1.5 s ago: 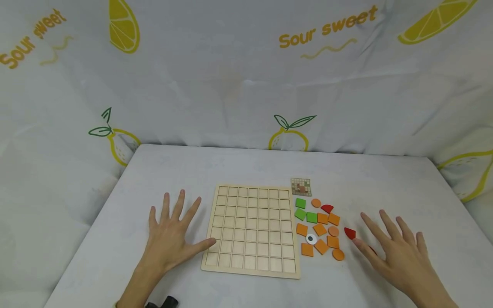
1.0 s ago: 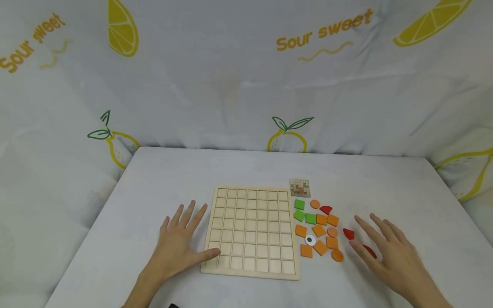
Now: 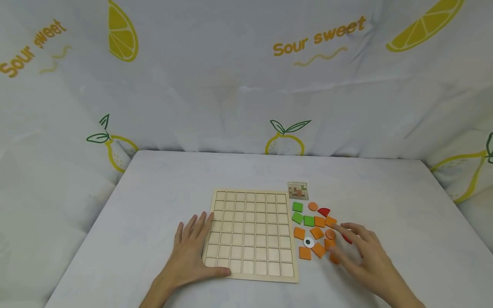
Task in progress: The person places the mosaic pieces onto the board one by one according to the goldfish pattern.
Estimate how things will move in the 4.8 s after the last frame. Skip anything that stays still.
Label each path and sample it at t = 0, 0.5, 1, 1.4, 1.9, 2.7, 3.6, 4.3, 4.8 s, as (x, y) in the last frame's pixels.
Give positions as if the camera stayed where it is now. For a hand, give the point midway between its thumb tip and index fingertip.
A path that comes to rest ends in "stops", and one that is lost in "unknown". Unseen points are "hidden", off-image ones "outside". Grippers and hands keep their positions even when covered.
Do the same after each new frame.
orange round mosaic piece: (330, 234) (330, 234) (330, 234) (331, 233) (330, 232) (324, 225) (262, 203) (225, 217) (217, 228)
right hand: (335, 240) (329, 241) (336, 237) (337, 236) (337, 237) (327, 228) (265, 206) (229, 221) (222, 234)

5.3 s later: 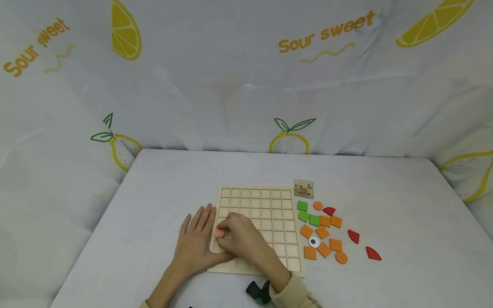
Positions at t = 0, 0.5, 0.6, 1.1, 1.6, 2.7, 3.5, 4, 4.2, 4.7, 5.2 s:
orange round mosaic piece: (318, 205) (318, 205) (318, 205) (318, 205) (318, 205) hidden (318, 205) (317, 195) (314, 195) (282, 189) (237, 198)
right hand: (224, 238) (225, 236) (225, 236) (226, 237) (230, 232) (320, 198) (322, 207) (320, 198) (318, 197) (285, 191) (240, 200)

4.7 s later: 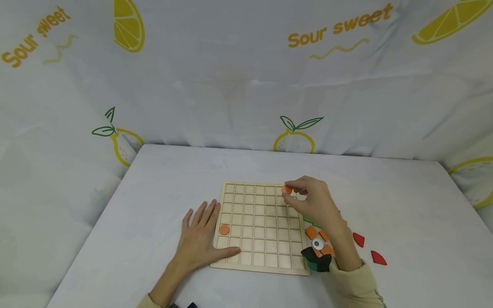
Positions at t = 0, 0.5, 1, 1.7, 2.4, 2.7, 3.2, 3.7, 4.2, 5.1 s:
orange round mosaic piece: (287, 190) (241, 197) (227, 204) stops
right hand: (290, 192) (243, 200) (230, 207) (230, 209) (229, 208) (230, 208) (229, 208) (230, 208) (234, 209) (280, 227)

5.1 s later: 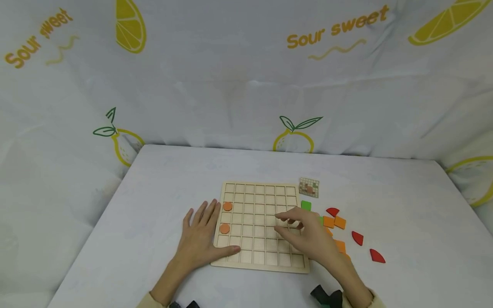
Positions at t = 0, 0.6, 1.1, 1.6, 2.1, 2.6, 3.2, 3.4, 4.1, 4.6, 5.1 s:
orange round mosaic piece: (344, 259) (344, 259) (344, 259) (344, 259) (344, 258) (342, 257) (319, 239) (306, 234) (261, 224) (240, 226) (233, 238)
right hand: (279, 226) (312, 246) (322, 253) (346, 260) (346, 261) (343, 259) (318, 245) (307, 237) (263, 227) (242, 229) (236, 240)

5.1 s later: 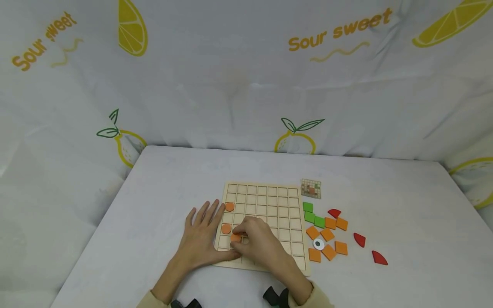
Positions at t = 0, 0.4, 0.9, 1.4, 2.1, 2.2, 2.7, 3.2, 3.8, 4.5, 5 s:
right hand: (238, 241) (238, 243) (238, 245) (238, 245) (238, 246) (239, 244) (258, 235) (283, 231) (317, 239) (356, 247) (362, 242)

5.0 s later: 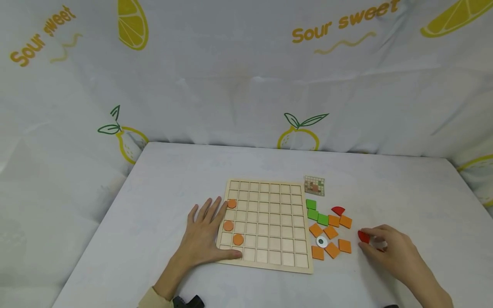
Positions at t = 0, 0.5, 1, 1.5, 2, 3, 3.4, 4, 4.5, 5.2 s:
red quarter-circle mosaic piece: (364, 236) (363, 236) (359, 233) (330, 227) (303, 227) (262, 231) (253, 234) (250, 238) stops
right hand: (367, 240) (367, 240) (362, 238) (333, 232) (305, 231) (265, 236) (255, 238) stops

